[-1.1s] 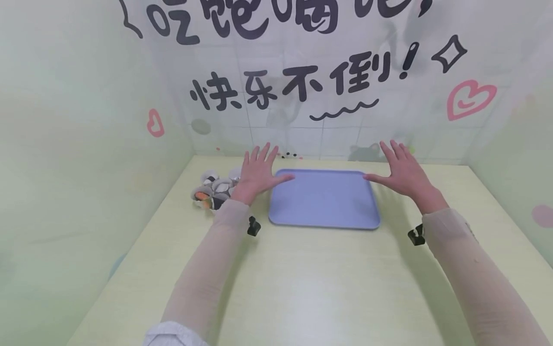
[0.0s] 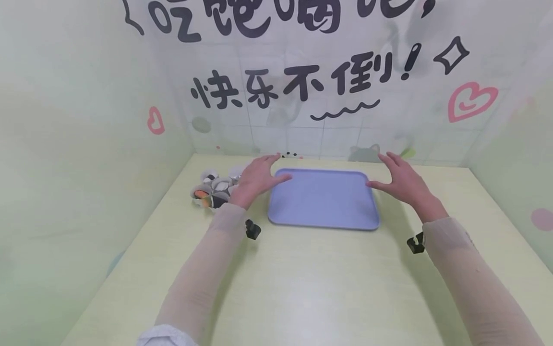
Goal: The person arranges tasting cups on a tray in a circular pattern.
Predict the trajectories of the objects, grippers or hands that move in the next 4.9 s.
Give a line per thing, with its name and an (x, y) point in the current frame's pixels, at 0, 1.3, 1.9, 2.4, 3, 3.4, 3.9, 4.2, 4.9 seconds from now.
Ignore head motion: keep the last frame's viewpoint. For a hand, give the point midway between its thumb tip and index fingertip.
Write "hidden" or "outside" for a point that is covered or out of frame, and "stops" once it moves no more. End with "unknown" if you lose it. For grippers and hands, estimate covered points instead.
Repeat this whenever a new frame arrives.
left hand: (279, 164) (274, 175) (269, 174) (256, 173) (235, 174) (223, 179) (211, 186) (207, 190) (198, 203)
right hand: (366, 169) (358, 192) (357, 197) (357, 200) (356, 204) stops

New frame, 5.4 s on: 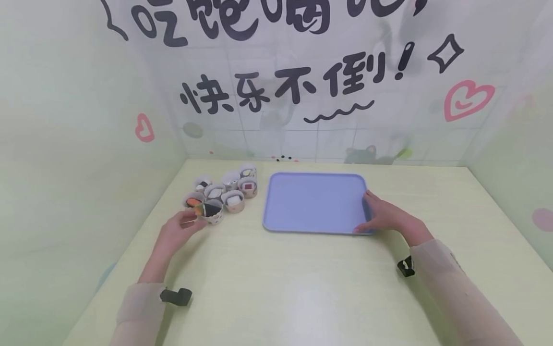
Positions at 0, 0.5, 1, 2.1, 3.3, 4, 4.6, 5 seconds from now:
tasting cup with dark seaweed hand roll: (212, 212) (213, 210) (215, 209) (219, 200) (268, 177) (298, 168) (313, 175) (317, 177)
left hand: (194, 215) (200, 213) (202, 210) (206, 198) (254, 177) (287, 167) (301, 174) (304, 177)

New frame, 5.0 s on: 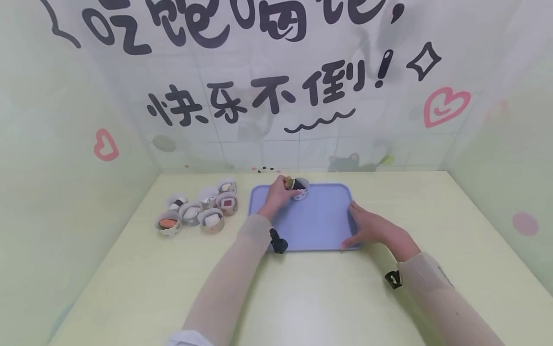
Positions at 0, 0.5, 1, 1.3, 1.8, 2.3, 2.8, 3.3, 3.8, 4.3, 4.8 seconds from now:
left hand: (287, 189) (284, 187) (277, 182) (270, 182) (259, 187) (245, 197) (227, 204) (204, 209) (199, 214) stops

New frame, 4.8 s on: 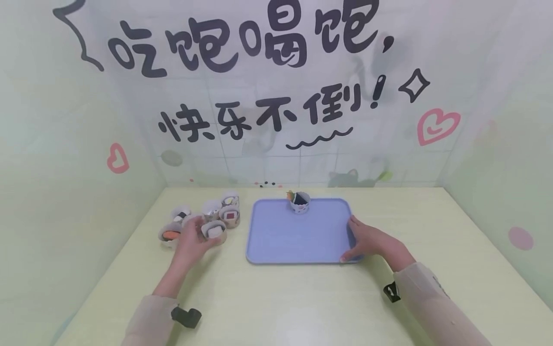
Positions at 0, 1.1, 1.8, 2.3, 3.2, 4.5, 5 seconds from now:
tasting cup with white sushi piece: (214, 233) (216, 234) (226, 228) (241, 225) (272, 219) (304, 217) (312, 217)
left hand: (203, 228) (205, 231) (214, 225) (231, 221) (262, 215) (295, 213) (303, 212)

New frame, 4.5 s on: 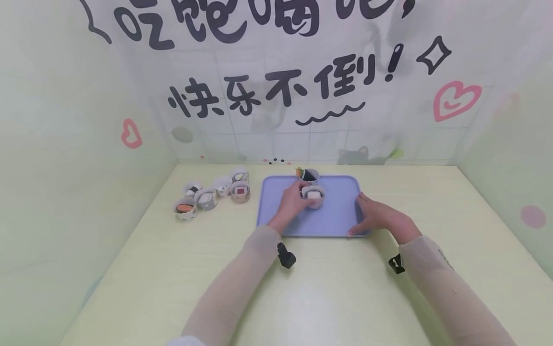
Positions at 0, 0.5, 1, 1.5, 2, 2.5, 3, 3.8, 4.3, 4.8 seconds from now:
tasting cup with white sushi piece: (313, 196) (321, 196) (325, 190) stops
left hand: (304, 192) (312, 191) (312, 192) (308, 189) (299, 185) (288, 182) (270, 179) (234, 174) (207, 178) (182, 185)

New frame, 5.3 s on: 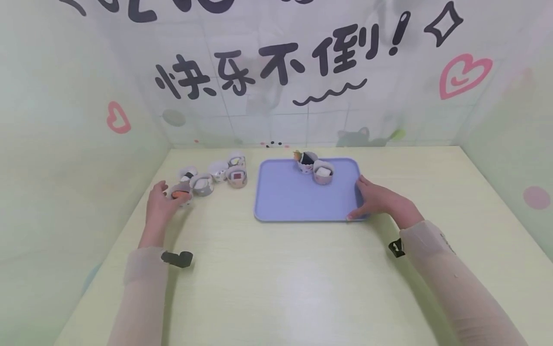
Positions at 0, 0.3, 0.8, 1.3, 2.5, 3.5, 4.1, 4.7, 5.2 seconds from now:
tasting cup with orange salmon sushi: (181, 195) (181, 195) (179, 196) (181, 189) (237, 177) (309, 188) (324, 188) (328, 184) (328, 183)
left hand: (168, 186) (172, 191) (169, 192) (172, 185) (228, 174) (301, 186) (317, 186) (317, 180) (314, 180)

